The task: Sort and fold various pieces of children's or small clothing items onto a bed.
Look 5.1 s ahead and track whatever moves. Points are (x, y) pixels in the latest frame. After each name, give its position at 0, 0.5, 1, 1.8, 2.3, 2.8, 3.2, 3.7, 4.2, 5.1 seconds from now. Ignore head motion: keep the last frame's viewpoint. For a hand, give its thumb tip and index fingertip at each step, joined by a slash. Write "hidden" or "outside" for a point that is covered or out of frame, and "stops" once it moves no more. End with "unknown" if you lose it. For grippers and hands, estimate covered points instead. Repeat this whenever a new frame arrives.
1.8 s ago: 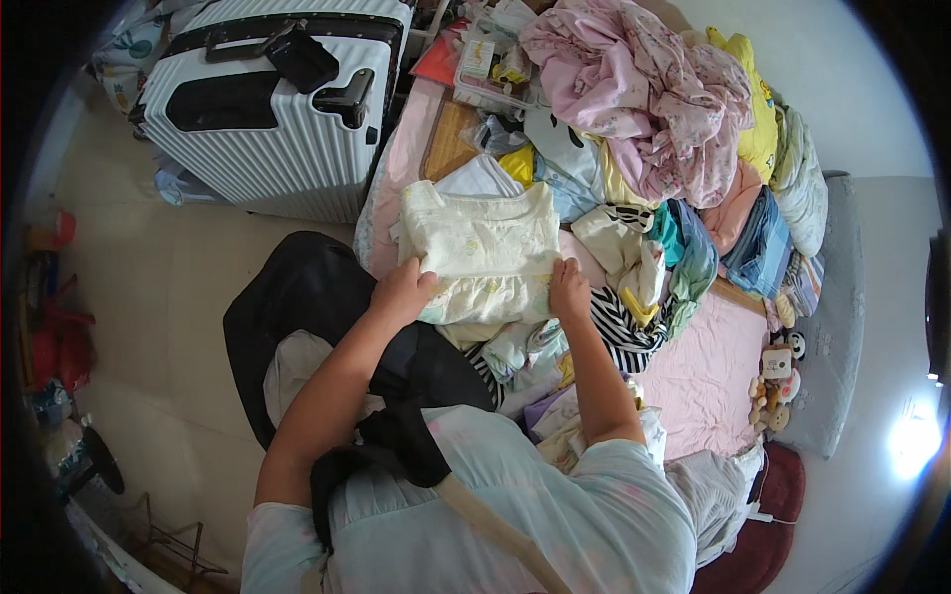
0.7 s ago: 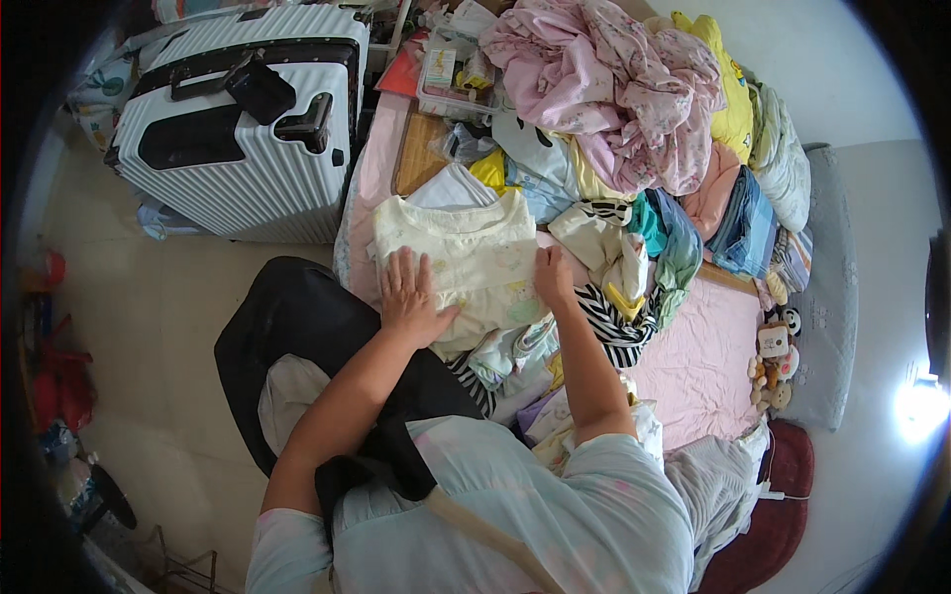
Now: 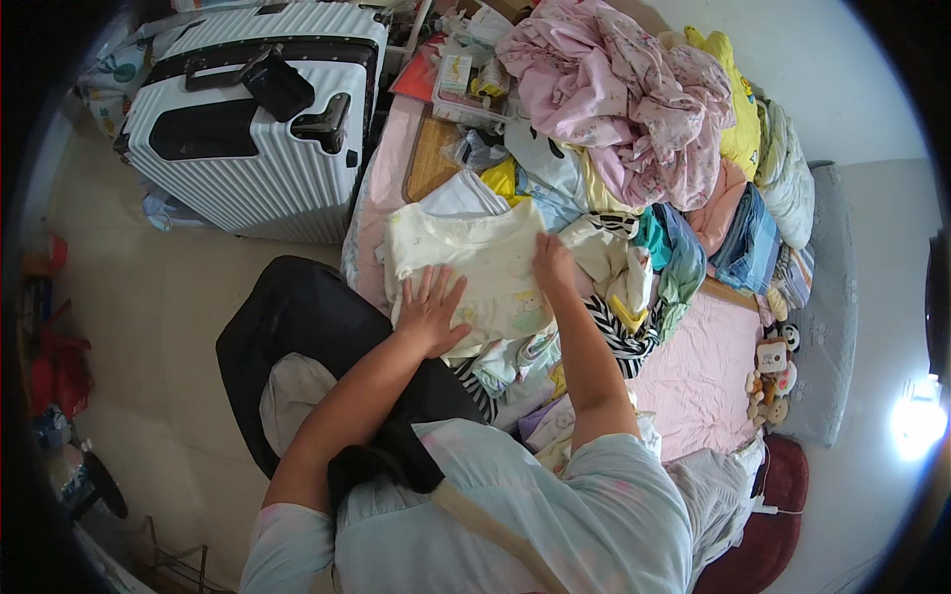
left hand: (466, 329)/(461, 279) (462, 310)/(446, 265) (399, 225)/(387, 228) (389, 232)/(382, 230) (397, 313)/(382, 293) (462, 319)/(438, 246) (449, 273)/(437, 231) (444, 281)/(434, 238) (441, 276)/(424, 227) (415, 279)/(380, 271)
right hand: (541, 235)/(544, 242) (535, 246)/(554, 229) (444, 307)/(461, 261) (475, 283)/(473, 264) (495, 295)/(519, 262) (480, 250)/(503, 219) (487, 247)/(504, 217) (475, 228)/(476, 216) (481, 279)/(499, 243) (470, 350)/(453, 296)

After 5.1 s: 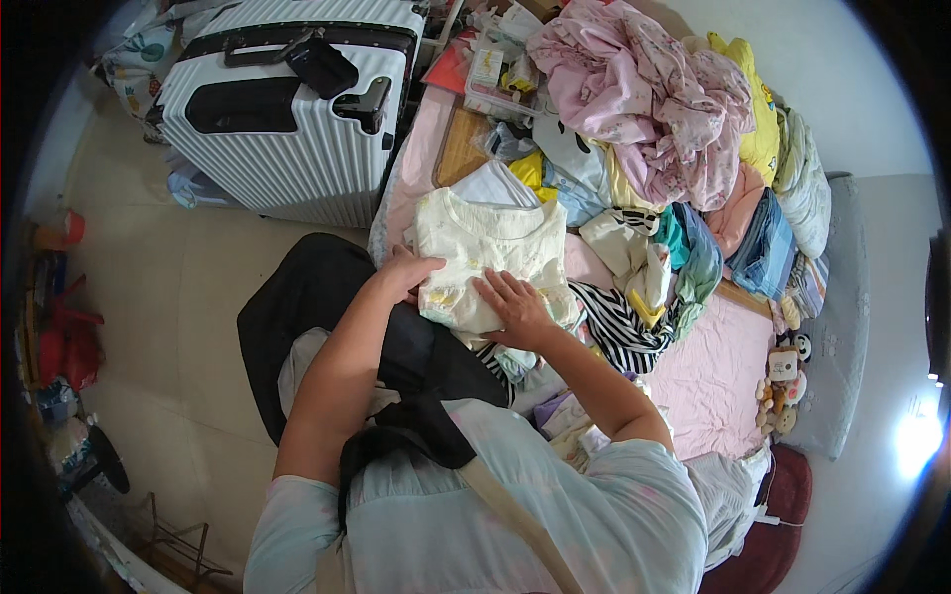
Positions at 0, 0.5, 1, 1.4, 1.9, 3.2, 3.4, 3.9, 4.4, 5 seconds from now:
cream patterned baby top: (492, 260) (487, 246) (481, 250) (487, 250) (685, 288) (636, 487) (631, 472) stops
pale yellow T-shirt with pink bear print: hidden (504, 318) (504, 318) (504, 318) (504, 318) (504, 318) (504, 318) (504, 318) (504, 318) (504, 284)
left hand: (442, 262)/(406, 254) (415, 237)/(416, 237) (444, 255)/(472, 279) (427, 241)/(470, 261) (415, 231)/(451, 254) (411, 230)/(444, 248) (411, 232)/(443, 248) (430, 243)/(438, 244) stops
right hand: (492, 335)/(478, 280) (505, 290)/(495, 267) (487, 289)/(487, 267) (468, 294)/(473, 264) (744, 277)/(719, 262) (615, 523)/(618, 501) (637, 492)/(652, 493) (623, 493)/(649, 489) (579, 337)/(596, 337) (524, 285)/(525, 270)

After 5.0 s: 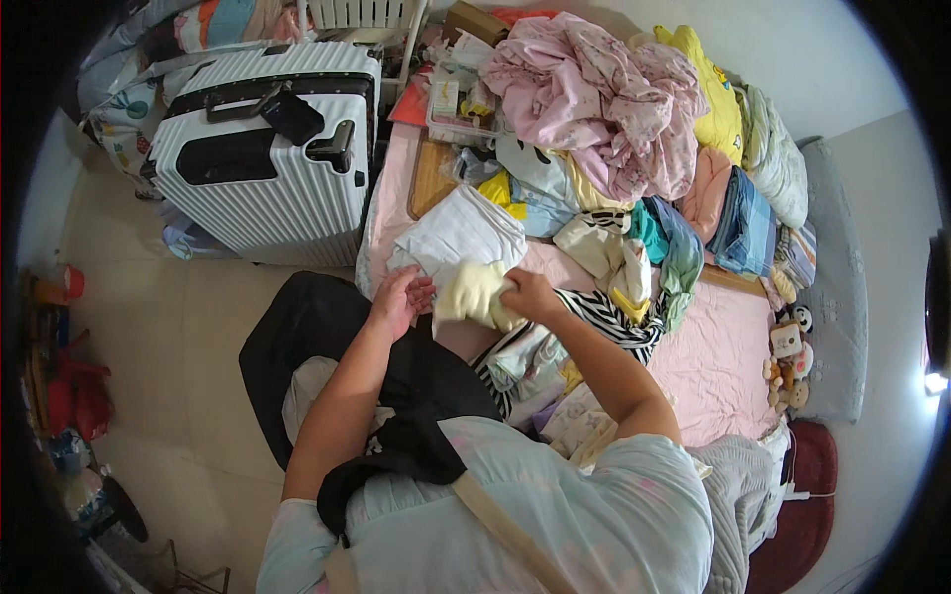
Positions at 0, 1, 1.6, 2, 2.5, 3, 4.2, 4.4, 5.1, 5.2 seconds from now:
pale yellow T-shirt with pink bear print: (478, 294) (428, 240) (394, 284) (438, 250) (483, 173) (577, 26) (686, 50) (690, 287) (496, 289) (495, 289)
left hand: (415, 267)/(420, 268) (351, 239)/(371, 239) (352, 194)/(398, 192) (356, 133)/(439, 152) (305, 109)/(299, 99) unknown
right hand: (506, 299)/(505, 284) (489, 268)/(482, 259) (485, 291)/(482, 273) (420, 315)/(441, 222) (758, 66)/(724, 37) unknown

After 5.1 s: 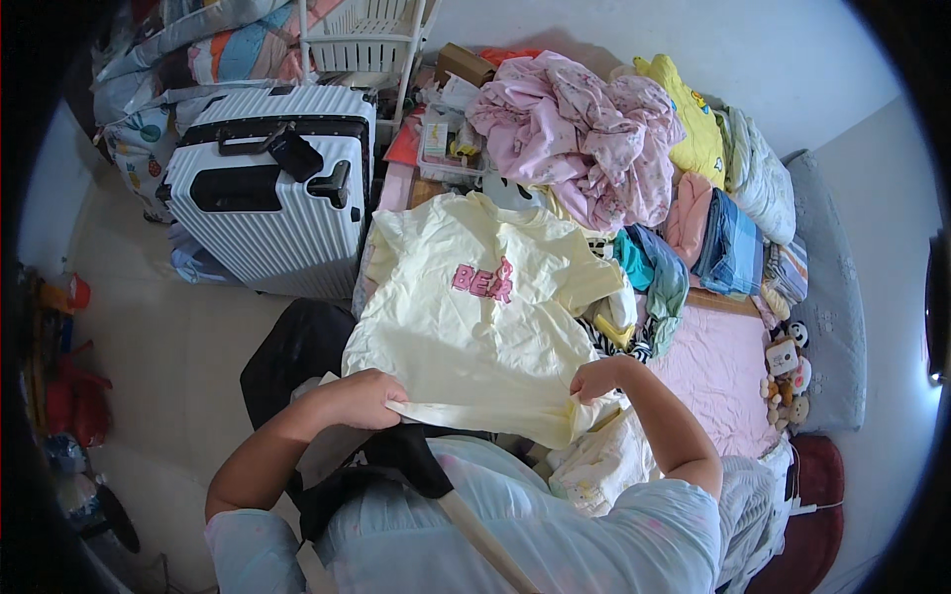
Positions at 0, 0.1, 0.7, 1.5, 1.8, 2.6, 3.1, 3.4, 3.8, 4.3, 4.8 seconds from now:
pale yellow T-shirt with pink bear print: (478, 315) (478, 316) (480, 311) (465, 327) (450, 333) (622, 134) (739, 140) (600, 158) (524, 147) (509, 125) (512, 121)
left hand: (389, 417)/(402, 412) (401, 419)/(417, 412) (437, 343)/(429, 343) (448, 251)/(459, 232) (444, 213)/(467, 196) (599, 50)/outside (518, 72)/(487, 1) outside unknown
right hand: (588, 402)/(579, 401) (577, 405)/(568, 402) (545, 234)/(560, 220) (554, 300)/(554, 286) (576, 373)/(542, 336) unknown

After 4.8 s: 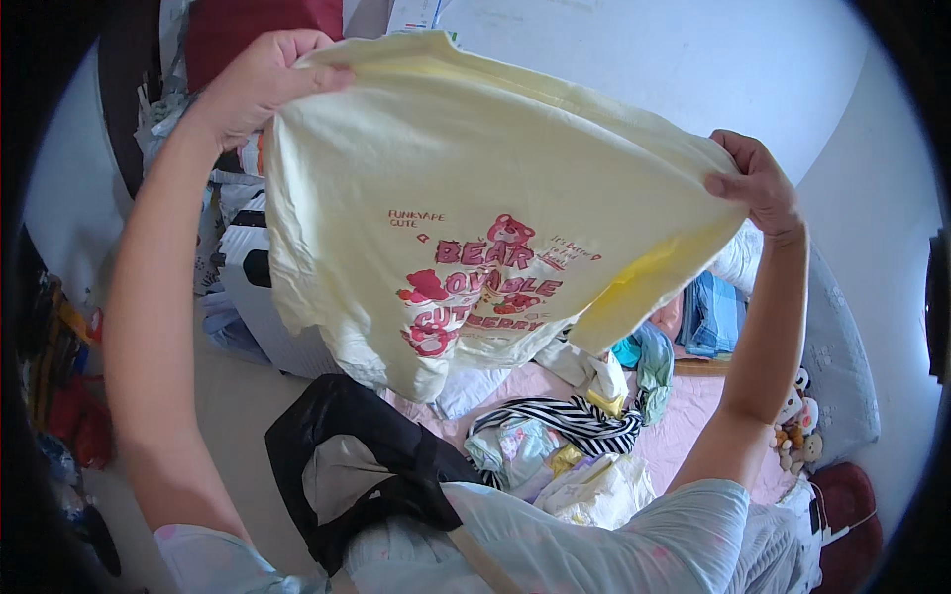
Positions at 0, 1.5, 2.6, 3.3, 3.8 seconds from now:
pale yellow T-shirt with pink bear print: (483, 230) (503, 426) (512, 291) (502, 317) (504, 322)
left hand: (354, 71)/(349, 75) (269, 378)/(279, 368) (461, 244)/(461, 192) (406, 385)/(392, 374) (408, 384)/(397, 378)
right hand: (714, 169)/(703, 160) (759, 371)/(771, 358) (643, 200)/(655, 181) (565, 432)/(579, 441) (566, 429)/(574, 437)

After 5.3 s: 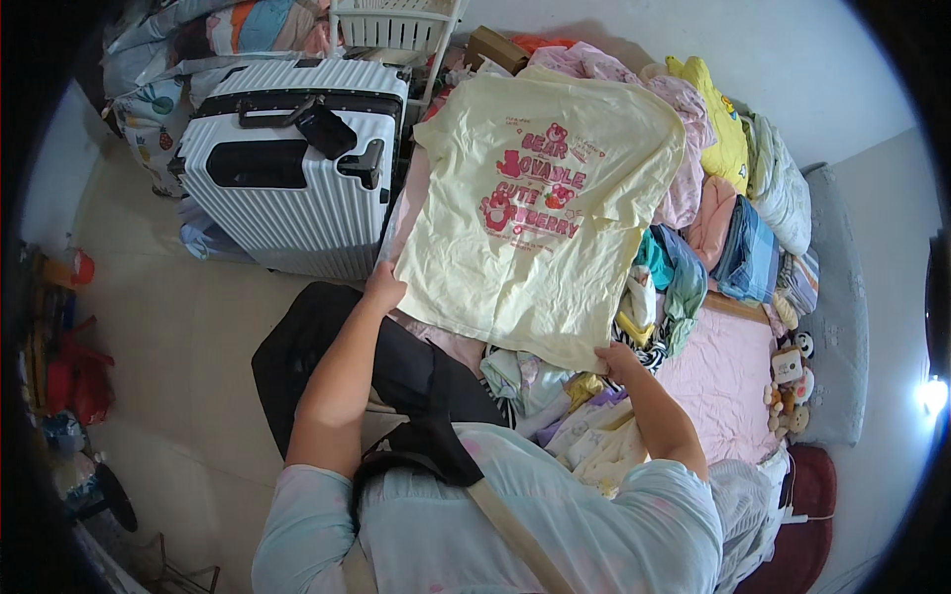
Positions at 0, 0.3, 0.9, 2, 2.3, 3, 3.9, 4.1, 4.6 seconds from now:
left hand: (406, 284)/(396, 266) (387, 275)/(382, 261) (372, 295)/(367, 282) (399, 303)/(378, 285) (401, 297)/(385, 285) (394, 302)/(386, 279) (399, 306)/(389, 276) (410, 308)/(395, 283) (386, 338)/(372, 313)
right hand: (594, 349)/(592, 345) (605, 353)/(606, 353) (604, 376)/(614, 384) (604, 368)/(605, 371) (600, 368)/(603, 371) (610, 368)/(610, 368) (416, 314)/(412, 296) (433, 301)/(429, 291) (430, 347)/(426, 339)

